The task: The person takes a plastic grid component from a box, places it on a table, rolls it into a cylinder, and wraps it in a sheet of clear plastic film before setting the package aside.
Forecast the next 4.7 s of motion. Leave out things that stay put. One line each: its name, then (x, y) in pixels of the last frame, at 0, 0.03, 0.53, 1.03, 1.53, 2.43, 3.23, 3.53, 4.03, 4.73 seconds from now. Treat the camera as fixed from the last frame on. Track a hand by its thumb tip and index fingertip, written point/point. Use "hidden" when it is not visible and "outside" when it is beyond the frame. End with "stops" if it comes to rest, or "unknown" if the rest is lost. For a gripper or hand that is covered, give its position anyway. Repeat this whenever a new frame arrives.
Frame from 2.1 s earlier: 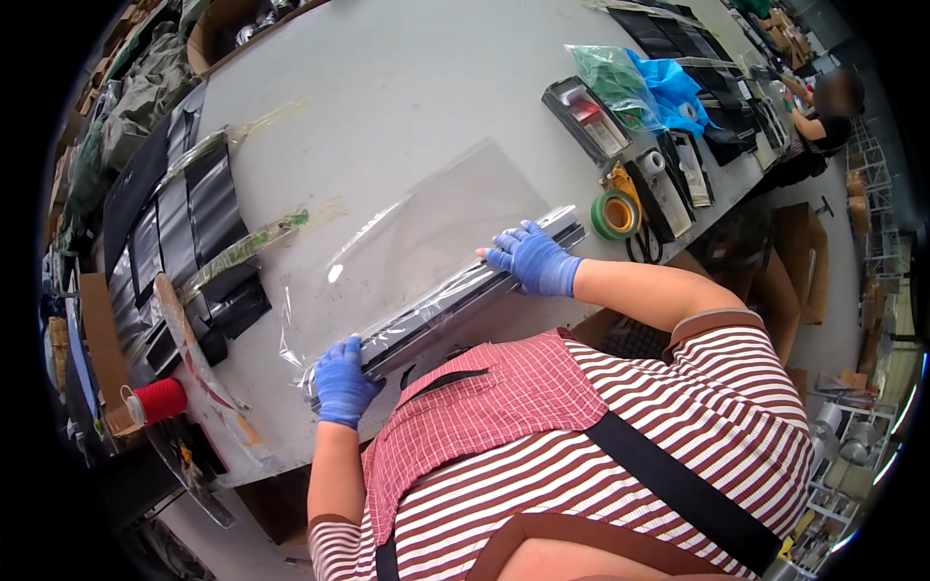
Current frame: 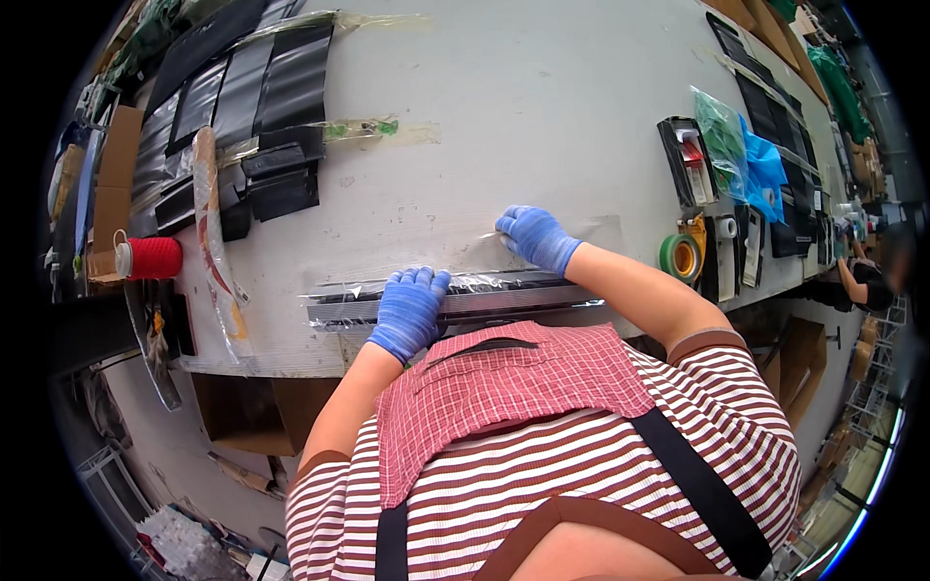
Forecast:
rolled dark gray plastic grid: (458, 301) (458, 300) (467, 300) (482, 295) (496, 288) (485, 263) (491, 251) (516, 220) (518, 208) (556, 216)
clear plastic film sheet: (462, 273) (462, 273) (464, 274) (478, 275) (495, 274) (486, 256) (495, 250) (520, 216) (522, 202) (556, 215)
left hand: (438, 318)/(441, 273) (438, 318)/(441, 273) (440, 320)/(442, 277) (434, 313)/(442, 273) (439, 315)/(440, 271) (437, 296)/(445, 239) (397, 210)/(412, 173) (408, 170)/(394, 134) (415, 295)/(404, 266) (425, 294)/(419, 264)
right hand: (504, 237)/(502, 226) (503, 237)/(502, 226) (496, 111)/(494, 112) (638, 364)/(642, 363) (648, 293)/(656, 285) (535, 284)/(547, 244) (552, 326)/(577, 277) (594, 314)/(616, 266) (603, 312)/(625, 268) (556, 307)/(569, 293)

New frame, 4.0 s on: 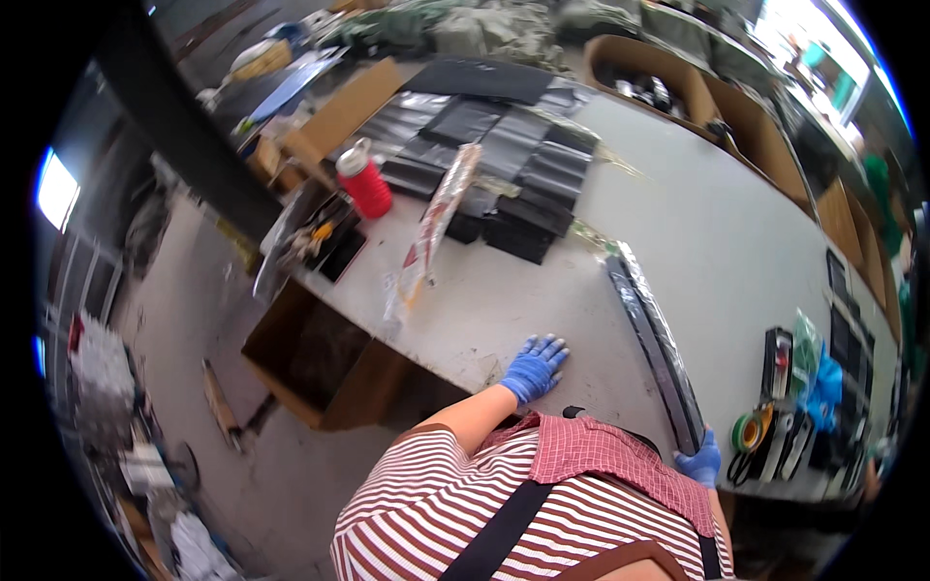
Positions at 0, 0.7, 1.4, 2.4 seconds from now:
rolled dark gray plastic grid: (658, 349) (688, 360) (661, 362) (677, 365)
clear plastic film sheet: (663, 346) (688, 360) (664, 362) (677, 365)
left hand: (557, 371)/(562, 345) (567, 373)/(576, 350) (533, 398)/(543, 366) (632, 451)/(671, 422)
right hand: (676, 454)/(707, 426) (654, 429)/(662, 426) outside (430, 579)/(424, 575)

